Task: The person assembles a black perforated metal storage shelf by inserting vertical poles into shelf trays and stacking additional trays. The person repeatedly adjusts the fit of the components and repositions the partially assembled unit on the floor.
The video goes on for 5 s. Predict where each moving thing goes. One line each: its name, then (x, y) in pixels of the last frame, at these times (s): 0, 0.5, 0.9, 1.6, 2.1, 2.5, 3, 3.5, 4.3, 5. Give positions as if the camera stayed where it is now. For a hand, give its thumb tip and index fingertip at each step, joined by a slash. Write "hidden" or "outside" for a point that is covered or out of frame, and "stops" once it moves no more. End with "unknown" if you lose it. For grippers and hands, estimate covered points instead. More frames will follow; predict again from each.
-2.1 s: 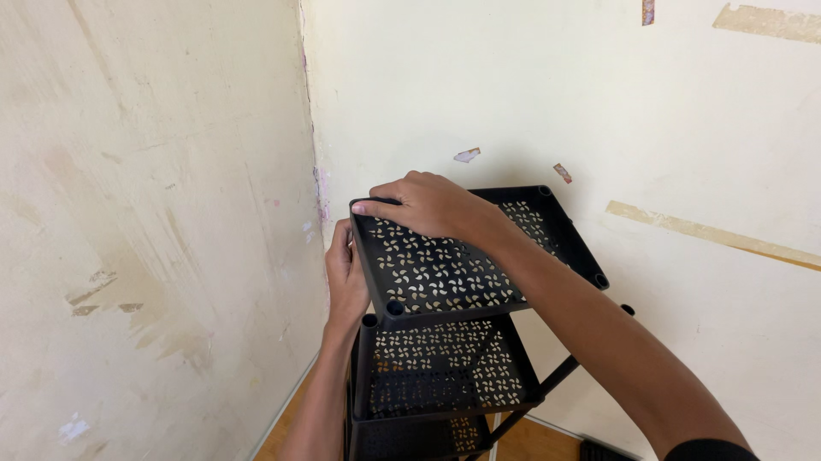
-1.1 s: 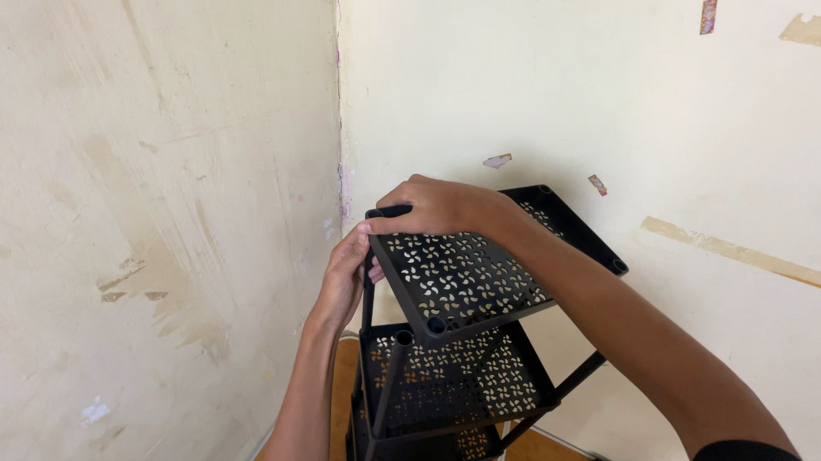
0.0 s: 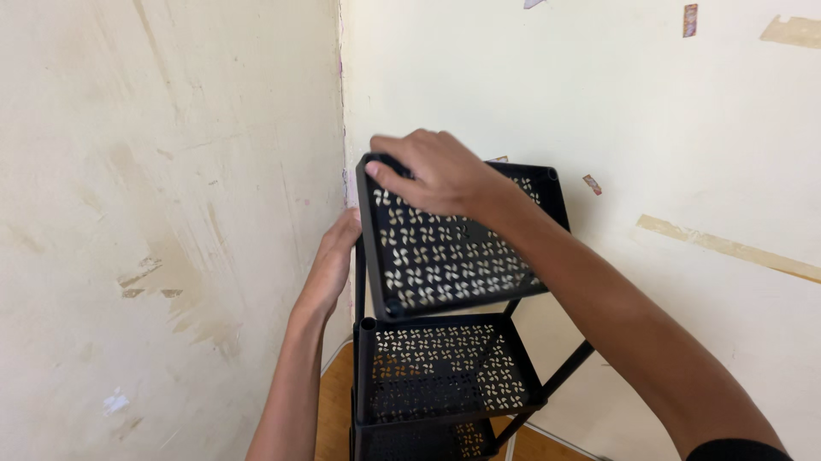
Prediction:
black perforated shelf tray: (464, 238) (477, 216) (561, 218) outside outside outside outside outside outside outside
black tiered shelf unit: (443, 378) (420, 398) stops
left hand: (358, 211)/(372, 198) (378, 205)/(386, 123) (424, 223)/(403, 156) (708, 320)/(723, 272) (761, 396)/(769, 343) outside/(779, 442) outside outside outside outside
right hand: (366, 168)/(382, 163) (421, 143)/(418, 100) (677, 126)/(721, 66) outside outside outside outside outside outside outside

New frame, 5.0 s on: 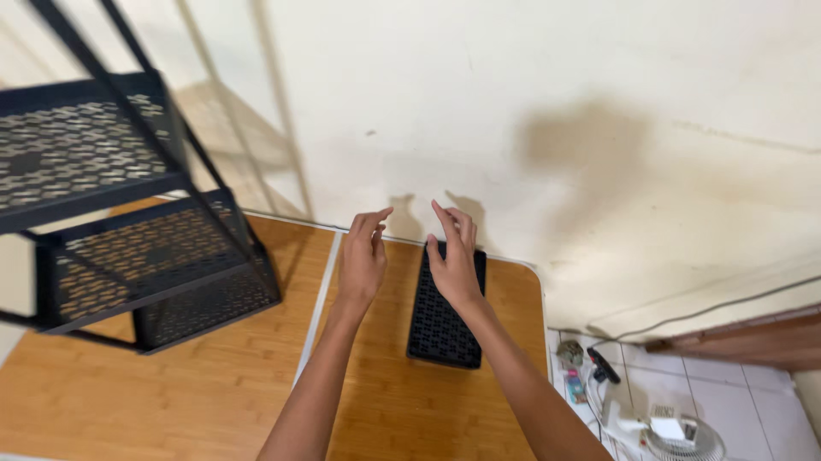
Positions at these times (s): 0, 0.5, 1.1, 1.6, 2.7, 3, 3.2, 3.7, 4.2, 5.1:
black tiered shelf unit: (135, 250) (135, 250) (181, 227) (183, 224) (186, 220) (187, 218) (186, 214) (206, 214) (206, 217) (200, 217)
black shelf pole: (10, 215) (10, 215) outside outside (10, 127) (12, 115) (16, 115) (77, 125) (78, 116) (55, 104)
left hand: (375, 237)/(391, 208) (96, 211)/(95, 169) outside outside outside outside outside outside outside outside
right hand: (429, 237)/(433, 202) (201, 184)/(174, 127) (71, 225)/outside (92, 184)/outside outside/(15, 150) outside/(19, 140) outside/(32, 143) outside/(25, 137) outside/(25, 135) outside/(29, 137)

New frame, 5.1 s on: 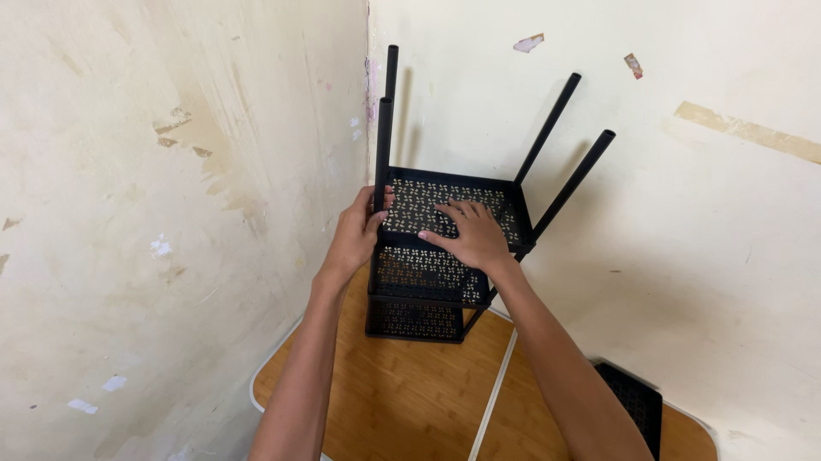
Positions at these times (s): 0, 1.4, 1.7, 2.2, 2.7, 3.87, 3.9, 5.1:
left hand: (383, 211)/(388, 190) (389, 222)/(385, 198) (381, 223)/(382, 204) (384, 222)/(385, 198) (389, 217)/(388, 191) (378, 219)/(378, 196) (378, 219)/(377, 196) (383, 225)/(374, 205)
right hand: (419, 239)/(441, 208) (420, 243)/(442, 210) (419, 242)/(443, 209) (420, 242)/(442, 207) (424, 262)/(441, 210) (429, 263)/(445, 208) stops

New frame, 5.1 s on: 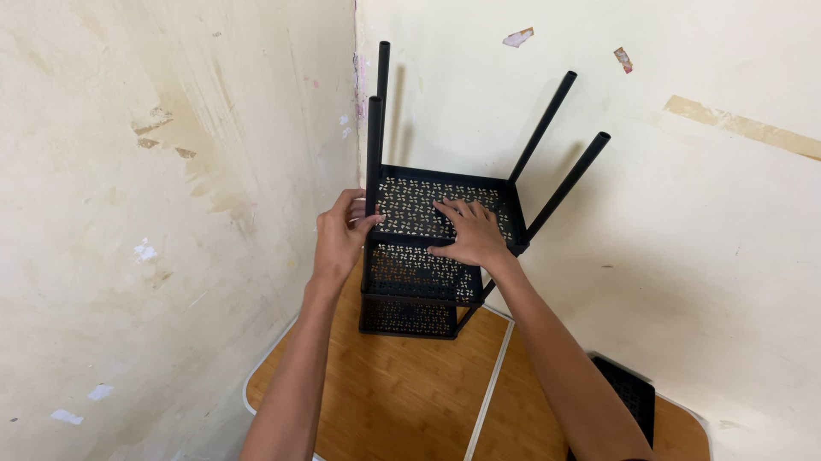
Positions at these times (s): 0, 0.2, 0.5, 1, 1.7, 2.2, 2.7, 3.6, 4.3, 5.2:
left hand: (378, 217)/(369, 198) (376, 212)/(378, 191) (382, 215)/(377, 191) (381, 211)/(377, 183) (378, 214)/(370, 192) (379, 215)/(372, 195) (384, 226)/(391, 214) (385, 220)/(386, 201) (383, 222)/(376, 205) (388, 227)/(381, 200)
right hand: (428, 258)/(437, 203) (427, 257)/(437, 203) (428, 256)/(438, 203) (429, 256)/(438, 202) (430, 254)/(435, 207) (430, 255)/(432, 208) (441, 263)/(430, 213) stops

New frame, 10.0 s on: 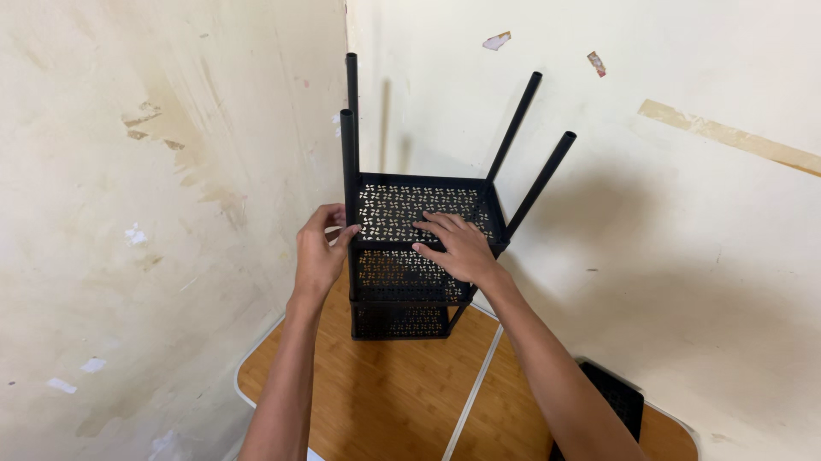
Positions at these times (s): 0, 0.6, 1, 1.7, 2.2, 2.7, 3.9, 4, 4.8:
black tiered shelf unit: (408, 266) (408, 266) (406, 267) (413, 268) (415, 269) (412, 268) (407, 268) (405, 270) (431, 279)
black shelf pole: (350, 177) (348, 179) (350, 177) (346, 172) (341, 175) (345, 173) (346, 174) (345, 174) (580, 144)
left hand: (356, 226)/(347, 210) (362, 228)/(358, 204) (359, 227)/(354, 208) (356, 226)/(349, 210) (358, 225)/(349, 212) (350, 224)/(344, 208) (367, 223)/(339, 218) (368, 221)/(336, 216) (512, 182)/(521, 159)
right hand: (413, 247)/(418, 227) (410, 245)/(416, 226) (407, 251)/(415, 226) (407, 247)/(415, 225) (408, 248)/(415, 225) (408, 247)/(416, 225) (408, 248)/(415, 225) (407, 248)/(415, 226) (616, 145)/(613, 113)

